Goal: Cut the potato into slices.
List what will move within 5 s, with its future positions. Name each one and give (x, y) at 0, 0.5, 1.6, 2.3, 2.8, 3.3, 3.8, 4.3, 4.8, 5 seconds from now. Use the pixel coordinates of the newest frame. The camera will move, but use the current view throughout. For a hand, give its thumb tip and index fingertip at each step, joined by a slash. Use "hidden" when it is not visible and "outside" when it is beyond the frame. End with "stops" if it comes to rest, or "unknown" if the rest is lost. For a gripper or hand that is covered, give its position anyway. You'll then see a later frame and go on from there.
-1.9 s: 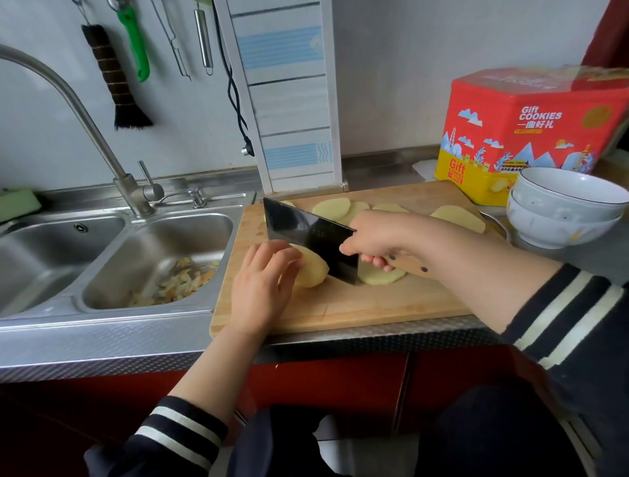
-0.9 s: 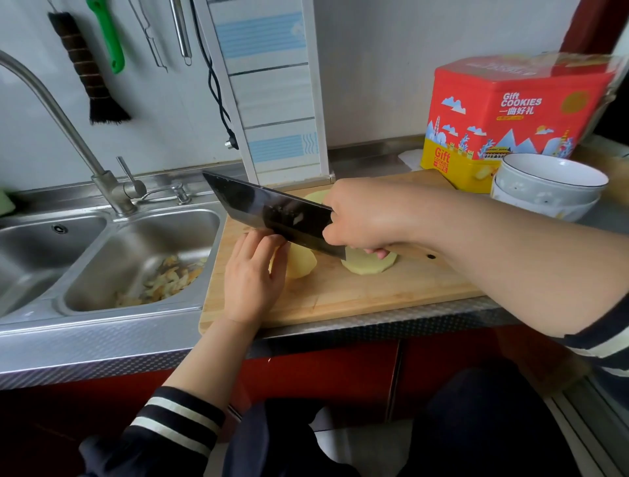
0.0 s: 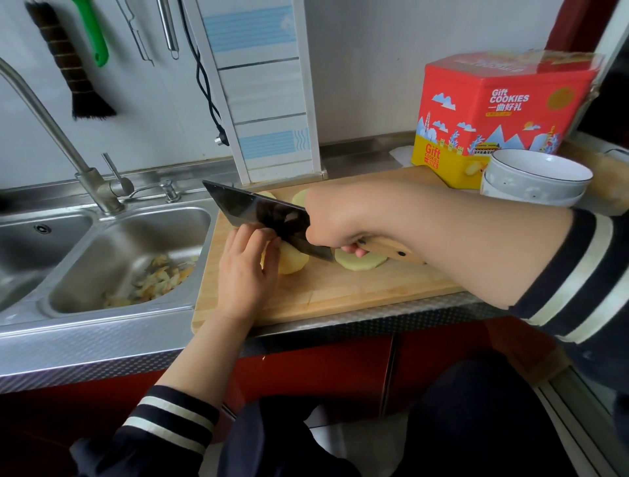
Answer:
cleaver with wooden handle: (285, 222) (291, 234) (315, 203) (342, 220) (352, 231) (359, 236) (353, 206) (309, 219) (313, 237) (314, 240)
peeled potato: (285, 257) (281, 257) (273, 258) (260, 268) (251, 275) (251, 275) (251, 275) (262, 276) (301, 258) (305, 262)
round potato slice: hidden hidden hidden (326, 204) (336, 213) (293, 193) (253, 237) (245, 239) stops
left hand: (274, 239)/(273, 237) (273, 238)/(272, 236) (280, 244)/(264, 238) (292, 237)/(257, 206) (343, 237)/(340, 182) (306, 213)/(291, 178) (267, 218)/(247, 202) (275, 302)/(254, 247) (312, 263)/(290, 249) (299, 248)/(291, 248)
right hand: (326, 224)/(330, 240) (329, 247)/(336, 260) (324, 217)/(342, 218) (351, 237)/(358, 211) (362, 250)/(364, 214) (376, 256)/(375, 224) (373, 228)/(379, 210) (336, 219)/(333, 235) (337, 229)/(343, 256) (334, 234)/(340, 257)

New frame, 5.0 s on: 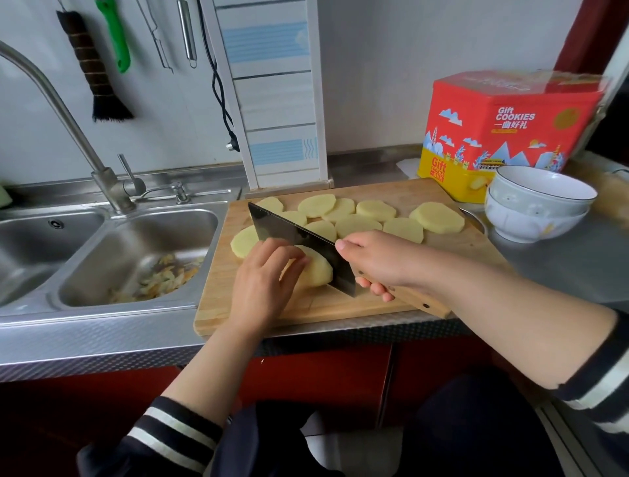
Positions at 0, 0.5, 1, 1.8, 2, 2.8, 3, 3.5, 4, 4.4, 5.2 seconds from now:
cleaver with wooden handle: (316, 246) (322, 238) (328, 214) (322, 223) (322, 223) (321, 227) (320, 232) (318, 237) (317, 239) (315, 242) (325, 244)
peeled potato: (308, 268) (311, 264) (312, 266) (312, 267) (312, 267) (312, 270) (313, 270) (312, 273) (313, 275) (310, 273) (322, 274)
left hand: (302, 253)/(294, 253) (304, 250)/(298, 250) (301, 252)/(299, 250) (302, 253)/(301, 247) (303, 254)/(301, 247) (301, 255)/(299, 250) (302, 255)/(299, 250) (299, 258)/(296, 254) (296, 262)/(296, 256) (295, 261)/(295, 256) (309, 261)/(308, 259)
right hand: (337, 241)/(341, 264) (334, 235)/(346, 253) (362, 221)/(360, 225) (358, 225)/(364, 232) (359, 225)/(365, 231) (359, 232)/(365, 244) (358, 237)/(365, 249) (355, 243)/(363, 255) (354, 248)/(356, 259) (348, 255)/(352, 268) (360, 253)/(367, 259)

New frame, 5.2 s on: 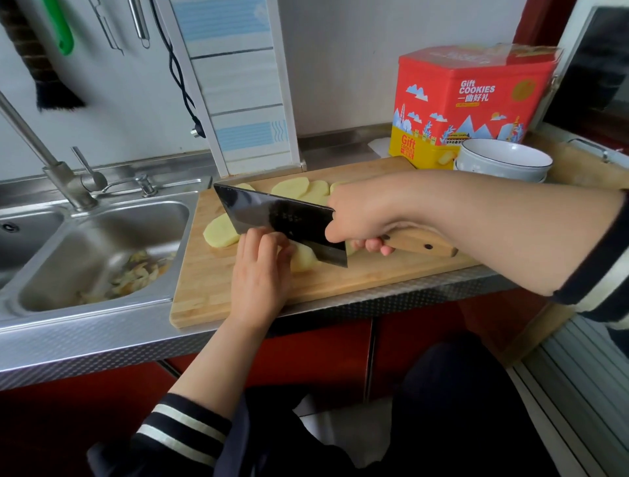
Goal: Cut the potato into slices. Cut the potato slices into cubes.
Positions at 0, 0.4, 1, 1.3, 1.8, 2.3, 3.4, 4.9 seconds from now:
cleaver with wooden handle: (297, 224) (294, 238) (312, 226) (325, 207) (337, 174) (314, 208) (294, 234) (301, 240)
peeled potato: (297, 256) (294, 256) (297, 247) (305, 249) (306, 252) (281, 263) (281, 270) (281, 272)
left hand: (283, 243)/(282, 241) (281, 245)/(280, 238) (314, 266)/(286, 226) (318, 265)/(291, 220) (326, 260)/(305, 225) (295, 269)/(279, 241) (276, 253)/(271, 259) (271, 260)/(267, 262)
right hand: (333, 231)/(340, 237) (332, 253)/(336, 261) (340, 240)/(345, 244) (351, 224)/(355, 228) (350, 199)/(365, 214) (349, 231)/(349, 203) (319, 229)/(334, 241) (327, 239)/(344, 246)

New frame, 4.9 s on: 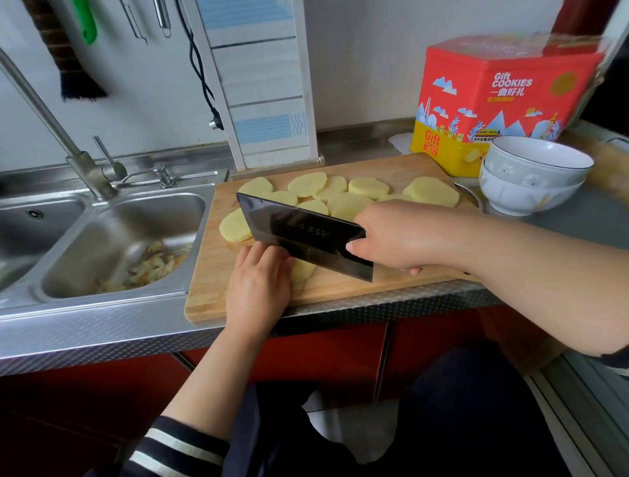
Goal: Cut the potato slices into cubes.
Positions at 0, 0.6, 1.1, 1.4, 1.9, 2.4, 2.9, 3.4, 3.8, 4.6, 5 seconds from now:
cleaver with wooden handle: (319, 239) (316, 250) (322, 231) (313, 236) (310, 247) (315, 244) (308, 250) (305, 261) (306, 244) (351, 200) (364, 226)
peeled potato: (297, 270) (295, 274) (292, 271) (292, 272) (289, 276) (287, 275) (286, 282) (284, 284) (287, 277) (294, 264) (293, 267)
left hand: (287, 258)/(283, 260) (286, 257)/(283, 260) (285, 261)/(280, 263) (283, 264)/(278, 267) (280, 271)/(279, 266) (280, 275)/(276, 273) (278, 275)/(275, 273) (276, 276)/(274, 273) (279, 273)/(276, 272) (300, 289)/(309, 233) (272, 282)/(274, 225)
right hand: (347, 239)/(364, 247) (345, 255)/(369, 268) (350, 239)/(369, 251) (342, 239)/(364, 252) (338, 253)/(360, 263) (341, 249)/(355, 253) (333, 254)/(350, 262) (346, 271)/(362, 282) (334, 248)/(355, 258) (377, 212)/(403, 228) (435, 235)/(415, 206)

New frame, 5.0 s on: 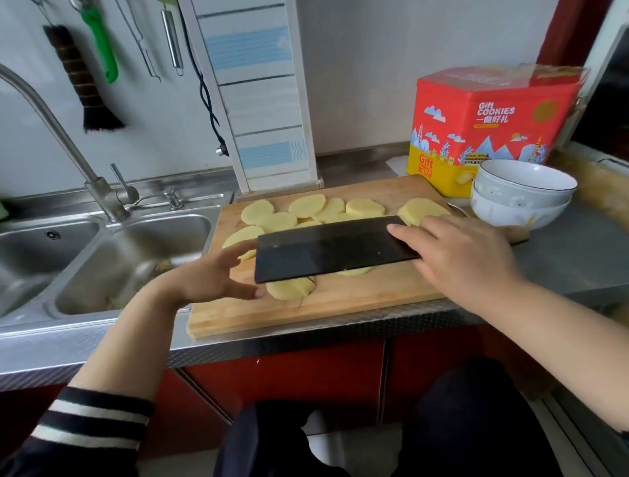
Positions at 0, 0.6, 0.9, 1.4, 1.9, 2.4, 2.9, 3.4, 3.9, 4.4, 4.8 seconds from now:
cleaver with wooden handle: (356, 246) (381, 200) (349, 253) (344, 272) (326, 268) (318, 259) (326, 265) (320, 253) (320, 266) (310, 259) (306, 272)
left hand: (269, 299)/(273, 245) (300, 305)/(300, 272) (299, 309)/(284, 258) (279, 309)/(271, 266) (294, 298)/(270, 259) (303, 291)/(294, 278) (302, 292)/(292, 279) (298, 290)/(289, 282) (298, 290)/(289, 283) (294, 291)/(285, 285) (293, 291)/(285, 285)
right hand: (422, 255)/(402, 227) (397, 233)/(416, 250) (370, 268)/(392, 276) (359, 287)/(376, 279) (342, 282)/(349, 252) (337, 271)/(341, 254) (358, 271)/(369, 280) (350, 257)/(364, 269) (351, 273)/(367, 285) (343, 260)/(360, 274) (342, 279)/(356, 291)

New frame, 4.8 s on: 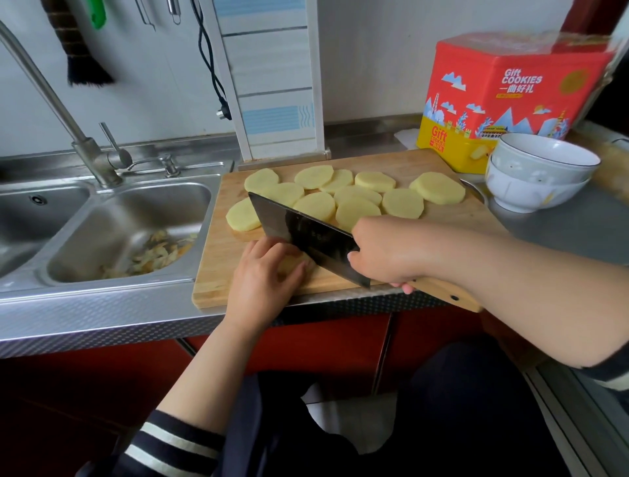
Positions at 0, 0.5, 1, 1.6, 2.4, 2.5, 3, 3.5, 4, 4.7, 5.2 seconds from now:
cleaver with wooden handle: (320, 243) (316, 229) (310, 243) (303, 239) (301, 237) (298, 238) (297, 250) (310, 234) (315, 230) (303, 209) (327, 192)
peeled potato: (293, 265) (294, 264) (285, 267) (281, 269) (287, 271) (287, 271) (290, 278) (290, 267) (281, 255) (281, 255) (291, 254)
left hand: (303, 263)/(295, 257) (299, 264)/(291, 261) (298, 264)/(289, 261) (295, 263)/(285, 264) (287, 266)/(281, 265) (286, 267)/(281, 266) (285, 268)/(278, 269) (283, 269)/(280, 267) (231, 247)/(232, 245) (230, 226)/(222, 226) (320, 274)/(274, 209)
right hand: (358, 251)/(371, 264) (354, 232)/(366, 244) (347, 249)/(360, 262) (337, 241)/(357, 255) (334, 240)/(352, 252) (332, 240)/(353, 254) (332, 254)/(346, 264) (344, 242)/(358, 256) (339, 244)/(364, 256) (333, 225)/(334, 229) (356, 215)/(376, 225)

